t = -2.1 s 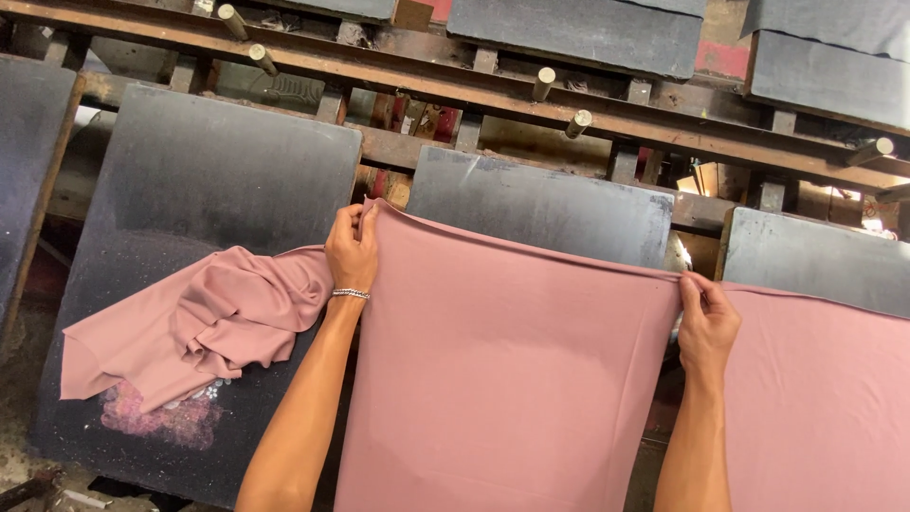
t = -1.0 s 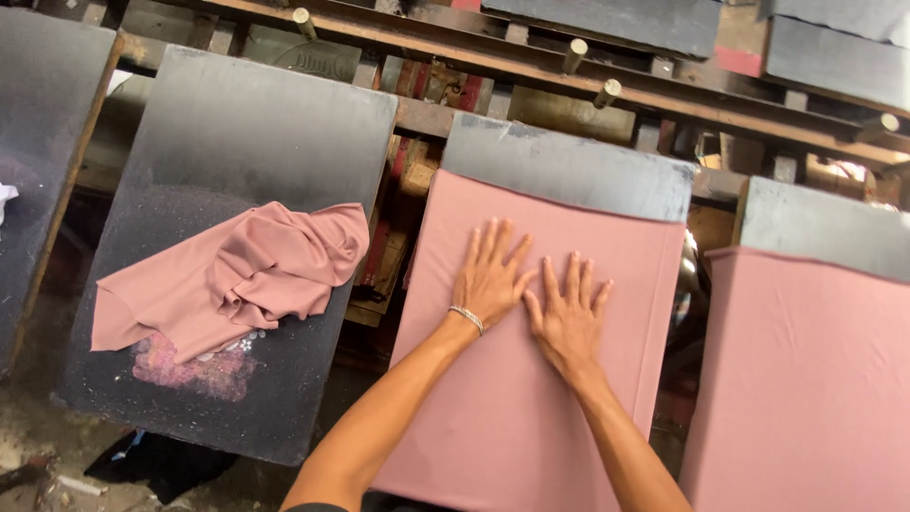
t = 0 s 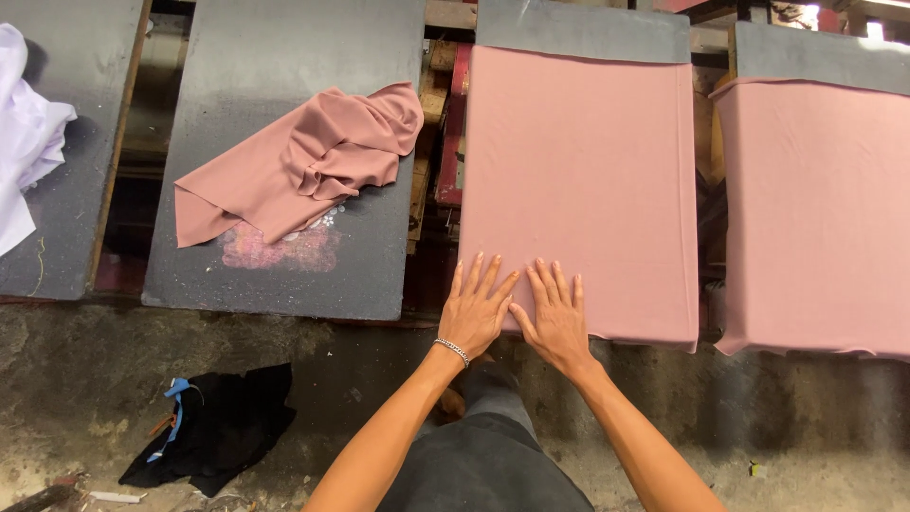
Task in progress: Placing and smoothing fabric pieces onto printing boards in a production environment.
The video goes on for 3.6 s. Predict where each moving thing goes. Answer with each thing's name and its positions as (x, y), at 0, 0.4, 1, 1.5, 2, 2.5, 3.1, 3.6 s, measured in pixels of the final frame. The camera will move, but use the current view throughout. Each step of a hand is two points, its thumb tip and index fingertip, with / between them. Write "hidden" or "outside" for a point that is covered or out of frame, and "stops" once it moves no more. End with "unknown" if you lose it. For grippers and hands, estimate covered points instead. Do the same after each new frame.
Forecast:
pink fabric piece: (580, 192) (580, 192) (578, 203) (578, 194) (580, 196) (576, 212) (581, 193) (581, 193)
left hand: (511, 298)/(519, 273) (497, 293)/(498, 268) (474, 326)/(463, 324) (537, 244)/(525, 251) (504, 264)/(493, 258) (450, 347)/(439, 340) (422, 363)/(416, 346) (308, 156)/(304, 165)
right hand: (510, 307)/(525, 269) (500, 303)/(522, 265) (530, 323)/(555, 278) (572, 276)/(557, 254) (554, 291)/(542, 277) (649, 346)/(653, 360) (479, 273)/(514, 228) (403, 247)/(396, 251)

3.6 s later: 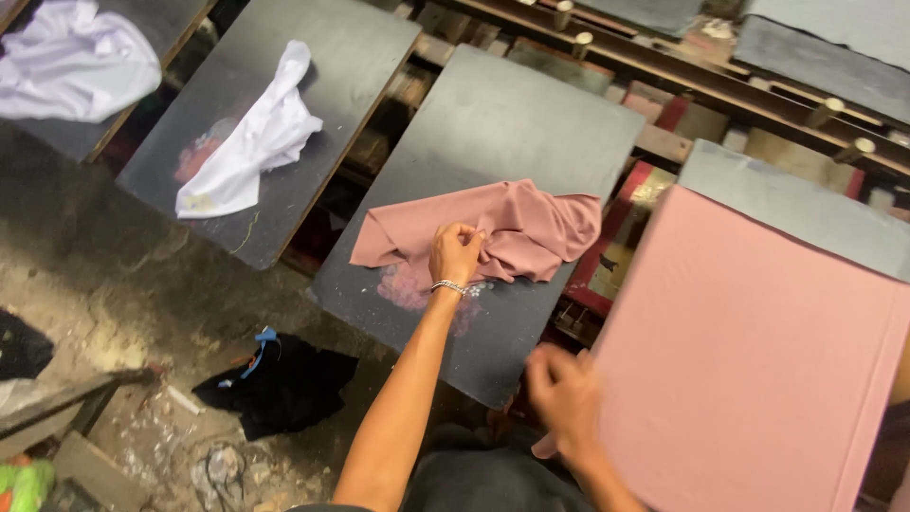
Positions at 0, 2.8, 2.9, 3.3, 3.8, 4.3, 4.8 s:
pink fabric piece: (483, 232) (306, 256) (365, 245) outside (502, 121) (467, 199) (435, 244)
left hand: (481, 234)/(475, 240) (215, 119)/(212, 132) (235, 83)/(248, 81) outside (359, 135)/(349, 110) (312, 245)/(312, 225) (273, 300)/(275, 277)

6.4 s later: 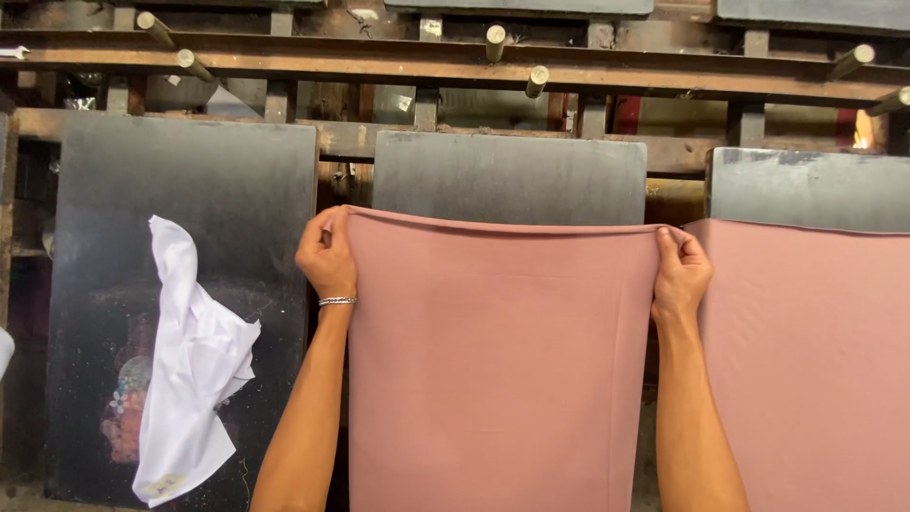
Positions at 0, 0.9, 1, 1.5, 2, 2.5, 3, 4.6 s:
left hand: (347, 211)/(343, 210) (366, 198)/(365, 200) (368, 200)/(366, 202) (463, 325)/(464, 296) (491, 284)/(487, 236) (450, 249)/(435, 209) (464, 297)/(449, 256) outside/(391, 472)
right hand: (663, 231)/(664, 230) (652, 215)/(644, 225) (646, 216)/(637, 226) (516, 337)/(518, 295) (494, 303)/(488, 260) (546, 286)/(567, 236) (534, 323)/(559, 275) (557, 472)/(611, 442)

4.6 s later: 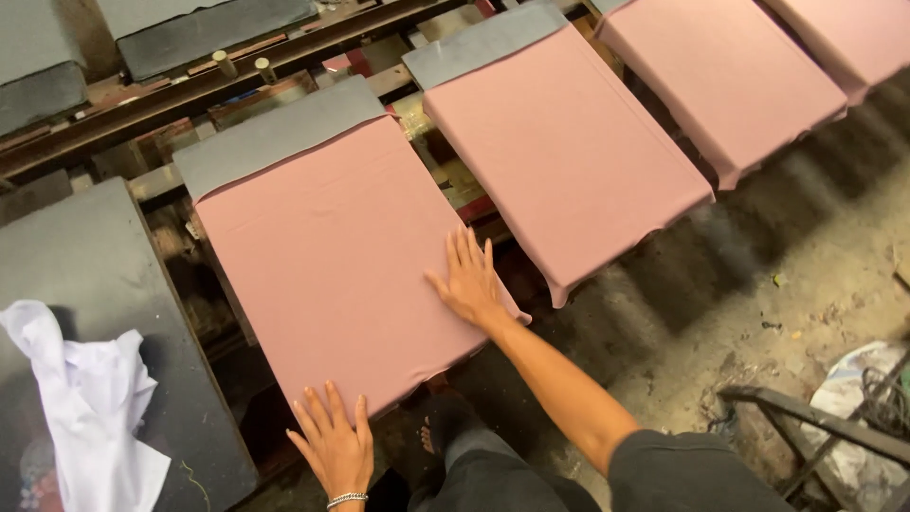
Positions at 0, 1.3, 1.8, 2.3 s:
right hand: (429, 279)/(451, 238) (484, 92)/(525, 82) (412, 75)/(450, 43) (342, 152)/(343, 113)

